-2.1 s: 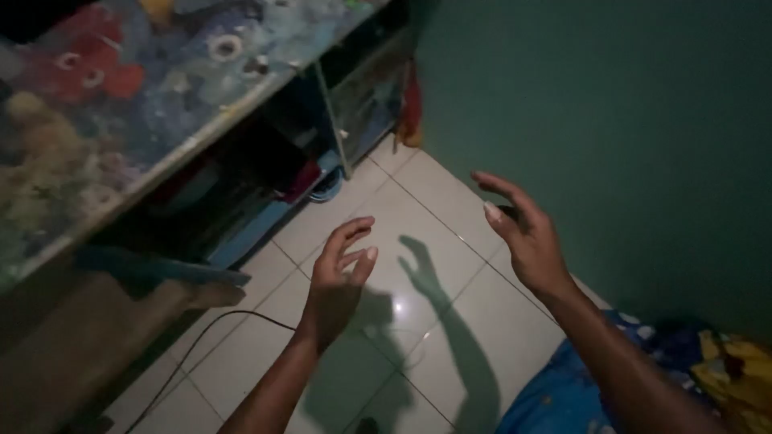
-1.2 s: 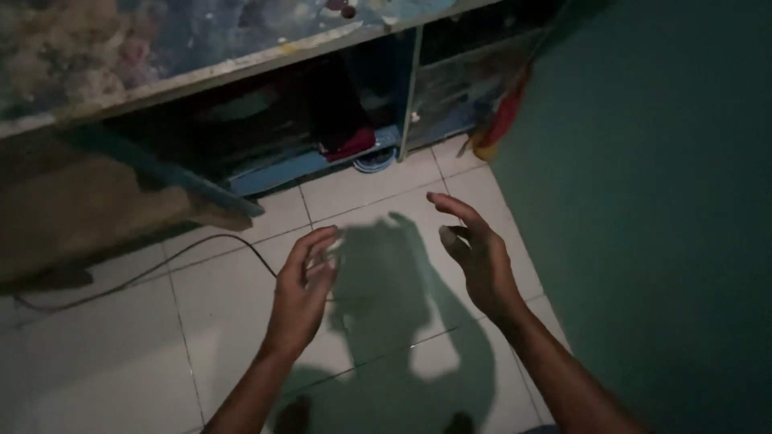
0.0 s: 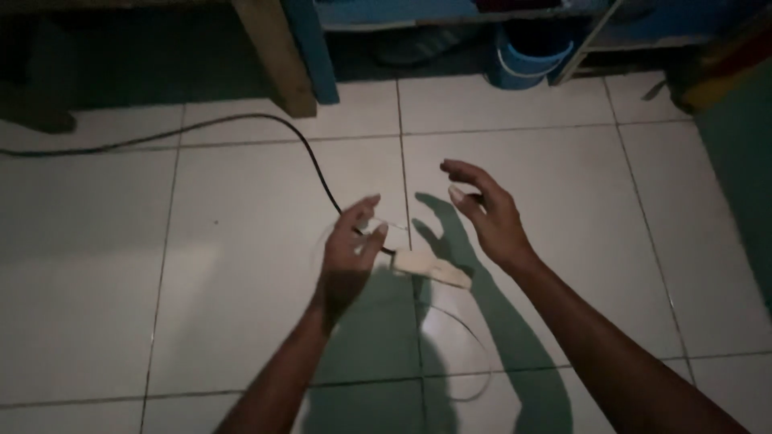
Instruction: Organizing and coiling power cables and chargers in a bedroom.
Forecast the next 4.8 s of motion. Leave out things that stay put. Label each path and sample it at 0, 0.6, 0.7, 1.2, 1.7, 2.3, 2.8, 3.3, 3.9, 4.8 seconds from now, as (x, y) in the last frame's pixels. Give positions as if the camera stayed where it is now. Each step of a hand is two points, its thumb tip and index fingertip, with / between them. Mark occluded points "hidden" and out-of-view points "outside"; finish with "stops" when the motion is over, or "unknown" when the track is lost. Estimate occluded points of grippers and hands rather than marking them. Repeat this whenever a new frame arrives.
cream power strip with black cord: (431, 268) (431, 270) (433, 265) (417, 293) (423, 204) (402, 196) (429, 217) (425, 254) hidden hidden
white charger adapter: (421, 287) (426, 291) (427, 288) (416, 304) (411, 216) (391, 207) (346, 220) (361, 235) (361, 204) (336, 172)
white USB cable: (434, 309) (421, 315) (420, 310) (422, 344) (452, 303) (433, 307) (346, 264) (338, 297) (376, 333) (355, 358)
left hand: (383, 229)/(374, 201) (386, 289)/(381, 267) (396, 304)/(392, 288) (425, 315)/(416, 288) (422, 221)/(408, 211) (401, 217)/(389, 207) (343, 232)/(336, 223) (354, 250)/(348, 227) (351, 228)/(345, 199) (319, 199)/(315, 170)
right hand: (454, 189)/(447, 162) (435, 285)/(439, 259) (436, 286)/(440, 268) (417, 328)/(411, 283) (430, 231)/(435, 190) (413, 217)/(414, 178) (444, 221)/(443, 197) (436, 263)/(450, 238) (368, 267)/(375, 254) (375, 285)/(365, 235)

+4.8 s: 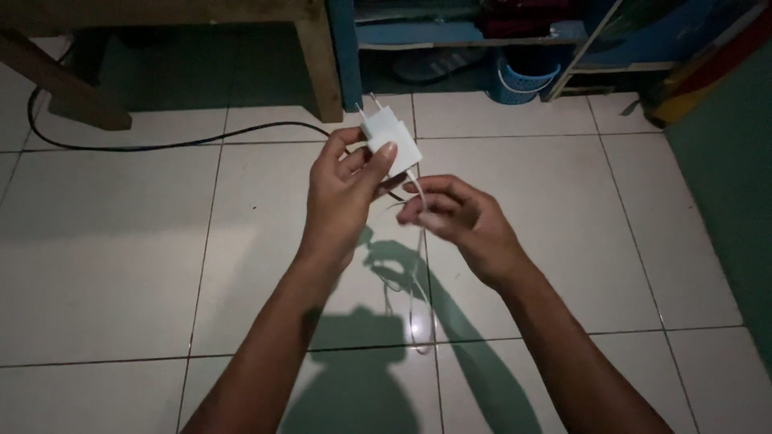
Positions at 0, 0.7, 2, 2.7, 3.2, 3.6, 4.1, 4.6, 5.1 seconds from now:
white charger adapter: (391, 140) (299, 99) (412, 166) (400, 168) (374, 169) (378, 181) (396, 185) (431, 207) (445, 207)
white USB cable: (420, 257) (457, 212) (456, 285) (459, 285) (505, 238) (540, 195) (512, 171) (496, 213) (489, 218)
left hand: (388, 148)/(378, 134) (302, 111)/(293, 100) (438, 194)/(418, 159) (407, 161)/(418, 167) (383, 164)/(375, 154) (385, 180)/(368, 169) (400, 177)/(391, 167) (451, 213)/(434, 193) (458, 213)/(445, 196)
right hand: (425, 219)/(413, 188) (451, 202)/(457, 209) (430, 207)/(434, 196) (431, 205)/(431, 190) (481, 190)/(478, 183) (517, 166)/(516, 168) (515, 157)/(506, 151) (450, 186)/(457, 188) (466, 185)/(469, 205)

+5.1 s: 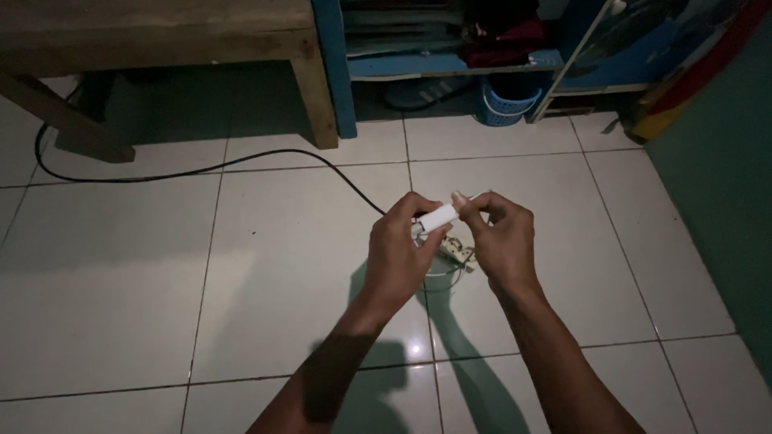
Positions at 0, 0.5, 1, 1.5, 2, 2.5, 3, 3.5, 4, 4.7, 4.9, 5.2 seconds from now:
white charger adapter: (434, 219) (377, 226) (364, 268) (358, 285) (354, 278) (360, 293) stops
white USB cable: (478, 229) (475, 268) (414, 265) (410, 270) (413, 259) (430, 285) (409, 266) (385, 249) (391, 244) (426, 239) (419, 243) (425, 237)
left hand: (448, 225)/(435, 209) (388, 228)/(371, 218) (372, 264)/(360, 256) (363, 284)/(349, 277) (363, 277)/(350, 272) (400, 274)/(395, 253) (424, 224)/(428, 211) (418, 214)/(416, 199) (417, 208)/(418, 199) (389, 215)/(390, 248) (397, 211)/(402, 251) (364, 195)/(415, 214)
right hand: (455, 198)/(459, 218) (472, 216)/(473, 222) (419, 280)/(429, 291) (410, 288)/(410, 281) (405, 276)/(398, 271) (418, 226)/(421, 217) (444, 217)/(444, 202) (439, 219)/(431, 202) (431, 215)/(432, 200) (457, 202)/(461, 188) (435, 230)/(437, 212) (456, 209)/(451, 200)

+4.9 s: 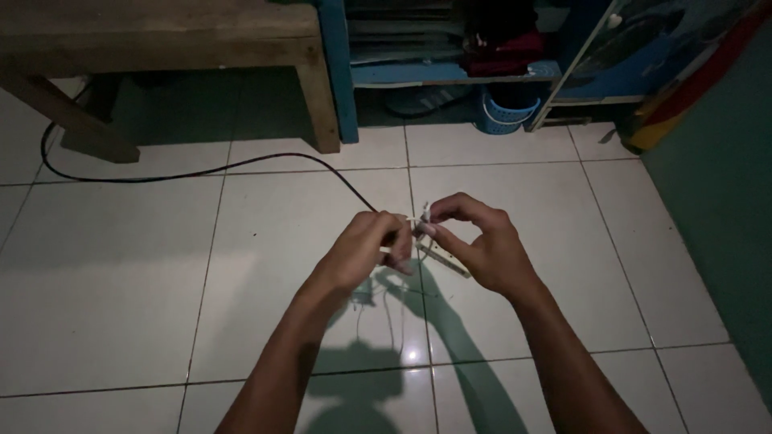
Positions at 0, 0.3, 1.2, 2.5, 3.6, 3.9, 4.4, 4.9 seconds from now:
white USB cable: (414, 244) (419, 238) (397, 235) (409, 252) (349, 238) (347, 240) (376, 256) (385, 262)
left hand: (393, 214)/(398, 251) (363, 199)/(411, 217) (387, 186)/(402, 186) (441, 266)/(454, 246) (364, 169)/(373, 208) (375, 169)/(352, 206) (408, 227)/(383, 239) (429, 242)/(394, 247)
right hand: (428, 231)/(431, 216) (448, 212)/(444, 204) (437, 214)/(431, 210) (424, 235)/(447, 215) (411, 233)/(402, 227) (424, 227)/(412, 232) (406, 305)/(381, 289) (448, 243)/(450, 228)

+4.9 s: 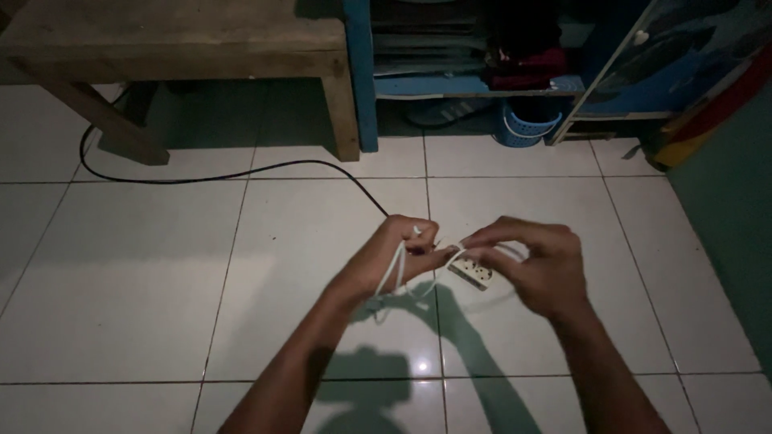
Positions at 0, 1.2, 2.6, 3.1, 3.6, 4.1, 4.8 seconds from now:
white USB cable: (407, 272) (390, 257) (413, 227) (427, 241) (424, 257) (435, 248) (439, 225)
left hand: (451, 254)/(416, 259) (415, 213)/(394, 236) (419, 189)/(407, 194) (421, 233)/(412, 198) (406, 243)/(409, 201) (430, 238)/(418, 203) (412, 207)/(430, 225)
right hand: (471, 257)/(473, 242) (436, 348)/(405, 320) (424, 244)/(426, 236) (429, 252)/(421, 204) (418, 245)/(407, 221) (426, 235)/(421, 226) (451, 208)/(450, 196)

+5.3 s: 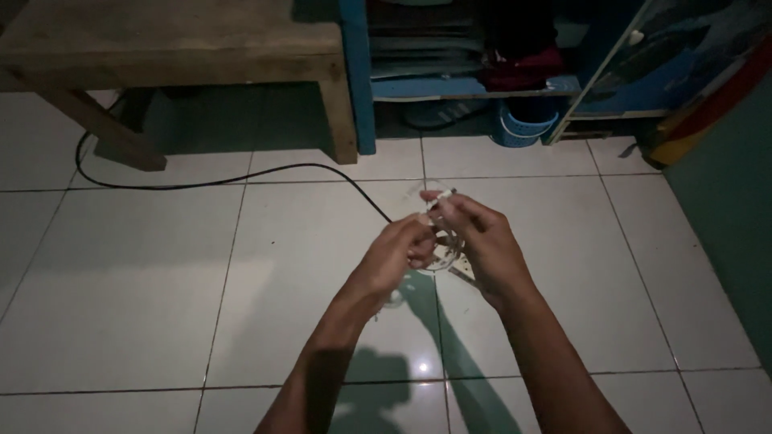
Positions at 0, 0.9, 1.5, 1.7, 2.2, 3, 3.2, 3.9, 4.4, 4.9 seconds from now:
white USB cable: (438, 240) (385, 214) (399, 256) (409, 255) (410, 263) (383, 255) (401, 261) (414, 269) (421, 269) (406, 256)
left hand: (421, 218)/(425, 240) (361, 190)/(359, 215) (411, 214)/(398, 247) (437, 232)/(432, 219) (459, 247)/(448, 212) (363, 199)/(388, 228) (399, 211)/(416, 232) (427, 223)/(434, 238) (427, 258)/(439, 240) (390, 237)/(396, 238)
right hand: (446, 203)/(428, 200) (478, 248)/(470, 247) (505, 229)/(481, 188) (480, 229)/(460, 210) (438, 239)/(449, 242) (421, 248)/(419, 244) (429, 240)/(418, 237) (436, 243)/(420, 241) (421, 261)/(408, 243) (431, 271)/(429, 251)

